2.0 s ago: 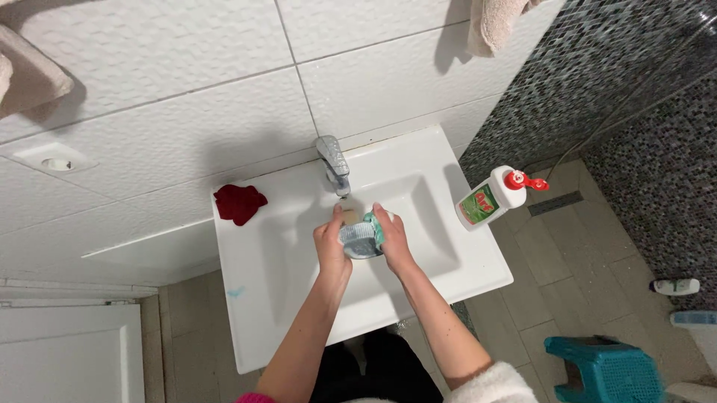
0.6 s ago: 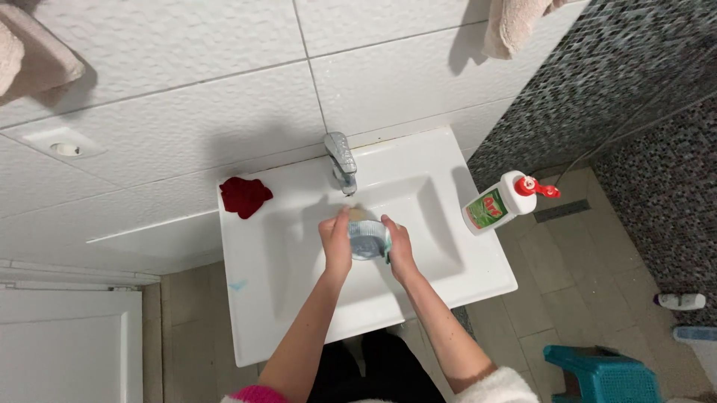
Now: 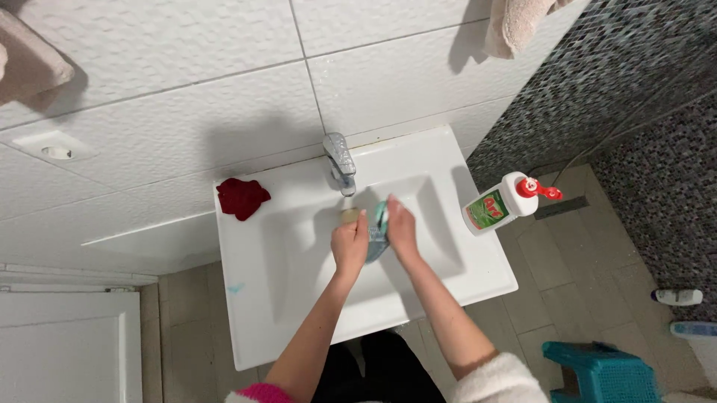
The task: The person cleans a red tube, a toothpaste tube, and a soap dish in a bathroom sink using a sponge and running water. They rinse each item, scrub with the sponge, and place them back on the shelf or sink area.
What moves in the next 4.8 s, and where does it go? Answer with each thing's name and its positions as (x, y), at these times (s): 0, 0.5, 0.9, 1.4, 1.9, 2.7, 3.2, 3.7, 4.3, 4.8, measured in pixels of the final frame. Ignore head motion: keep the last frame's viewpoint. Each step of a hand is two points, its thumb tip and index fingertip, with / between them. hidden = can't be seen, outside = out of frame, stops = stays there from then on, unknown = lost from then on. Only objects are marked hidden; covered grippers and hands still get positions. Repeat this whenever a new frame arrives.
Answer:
grey-blue soap dish: (374, 238) (370, 244) (365, 235) (363, 219) (367, 213) (346, 216) (341, 216) (367, 213) (366, 229) (361, 223)
green sponge: (381, 216) (433, 154) (413, 155) (420, 160) stops
left hand: (361, 212)/(362, 245) (360, 216)/(358, 223) (350, 216)/(350, 224) (346, 203)/(342, 205) (351, 198)/(347, 197) (329, 196)/(335, 200) (322, 210)/(338, 209) (346, 193)/(355, 202) (367, 194)/(367, 211) (354, 198)/(357, 206)
right hand: (392, 195)/(383, 213) (425, 160)/(435, 156) (408, 163)/(420, 146) (326, 177)/(324, 150) (321, 172)/(324, 134) (363, 197)/(354, 198) (355, 192)/(356, 205) (381, 197)/(370, 199) (365, 216)/(363, 219) (362, 199)/(358, 206)

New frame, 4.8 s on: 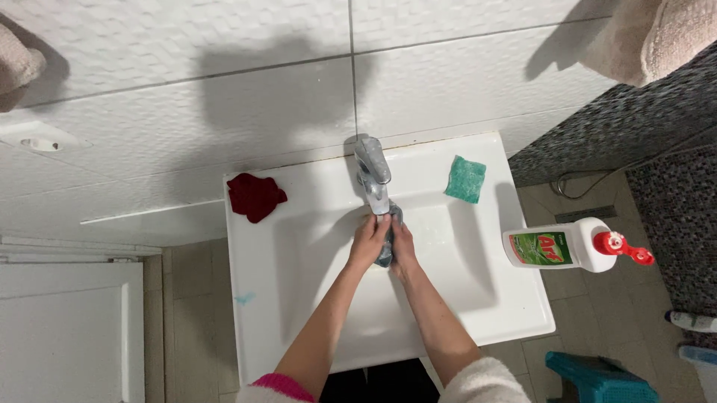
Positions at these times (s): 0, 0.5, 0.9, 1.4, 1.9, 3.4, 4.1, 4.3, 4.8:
grey-blue soap dish: (385, 240) (375, 249) (367, 245) (377, 242) (373, 239) (385, 248) (395, 238) (404, 237) (388, 234)
left hand: (381, 213)/(382, 220) (355, 231)/(358, 231) (345, 230)/(366, 229) (354, 220)/(360, 223) (355, 220)/(358, 224) (365, 221)/(378, 228) (376, 212)/(385, 215) (398, 218)/(402, 208) (380, 207)/(377, 201)
right hand: (389, 212)/(383, 218) (383, 230)/(386, 226) (373, 223)/(379, 212) (392, 218)/(387, 210) (386, 231)/(385, 219) (390, 246)/(374, 236) (412, 218)/(405, 219) (411, 228)/(396, 232) (365, 246)/(366, 251)

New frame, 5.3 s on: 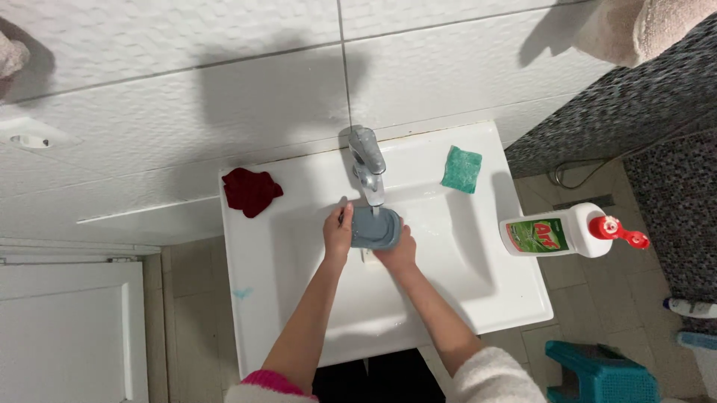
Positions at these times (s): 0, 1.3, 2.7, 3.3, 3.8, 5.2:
grey-blue soap dish: (373, 227) (337, 237) (354, 233) (361, 237) (376, 241) (321, 249)
white rectangular soap bar: (369, 256) hidden (391, 208) (390, 222) (417, 228) (358, 228)
left hand: (350, 205)/(351, 211) (334, 238)/(356, 241) (354, 249)/(364, 251) (357, 236)/(371, 239) (360, 222)/(383, 232) (322, 229)/(312, 234)
right hand: (379, 244)/(387, 228) (343, 206)/(353, 198) (373, 213)/(380, 201) (379, 226)/(381, 218) (398, 222)/(403, 225) (353, 207)/(349, 214)

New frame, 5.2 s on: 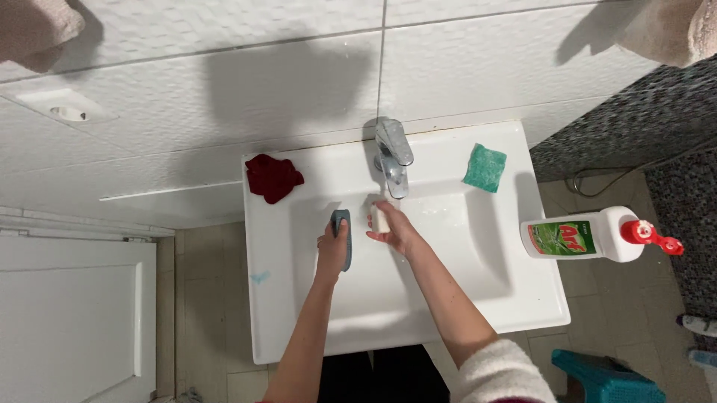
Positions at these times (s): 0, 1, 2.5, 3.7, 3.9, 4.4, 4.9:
grey-blue soap dish: (342, 238) (335, 250) (339, 258) (337, 253) (338, 245) (338, 246) (338, 252)
white rectangular soap bar: (379, 219) (368, 224) (341, 243) (339, 233) (339, 227) (339, 225) (334, 231)
yellow oval soap bar: (390, 218) (390, 218) (372, 213) (328, 258) (322, 259) (326, 266) (326, 274)
left hand: (345, 218)/(332, 223) (328, 229)/(325, 224) (321, 238)/(343, 236) (326, 236)/(345, 237) (321, 232)/(341, 232) (318, 239)/(340, 234) (314, 239)/(338, 231)
right hand: (376, 198)/(370, 205) (360, 223)/(360, 215) (375, 224)/(386, 199) (337, 262)/(340, 222) (331, 255)/(342, 222) (347, 244)/(357, 217) (390, 201)/(385, 194)

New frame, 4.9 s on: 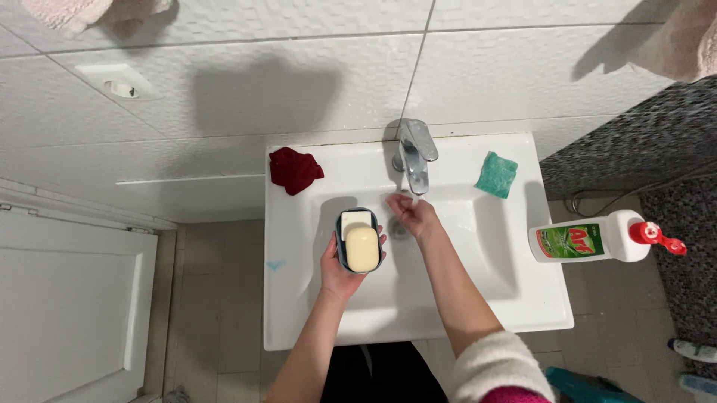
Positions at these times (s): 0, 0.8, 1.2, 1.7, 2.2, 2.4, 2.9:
grey-blue soap dish: (358, 241) (342, 257) (322, 267) (367, 308) outside outside outside
white rectangular soap bar: (356, 221) (346, 237) (331, 244) (380, 286) outside outside outside
yellow oval soap bar: (362, 249) (342, 270) (318, 280) (362, 327) outside outside outside
left hand: (337, 227)/(360, 221) (324, 236)/(348, 233) (306, 243)/(330, 243) (352, 280)/(373, 285) outside outside outside
right hand: (403, 202)/(398, 194) (419, 212)/(427, 196) (429, 194)/(425, 171) (410, 328)/(414, 320) outside outside outside

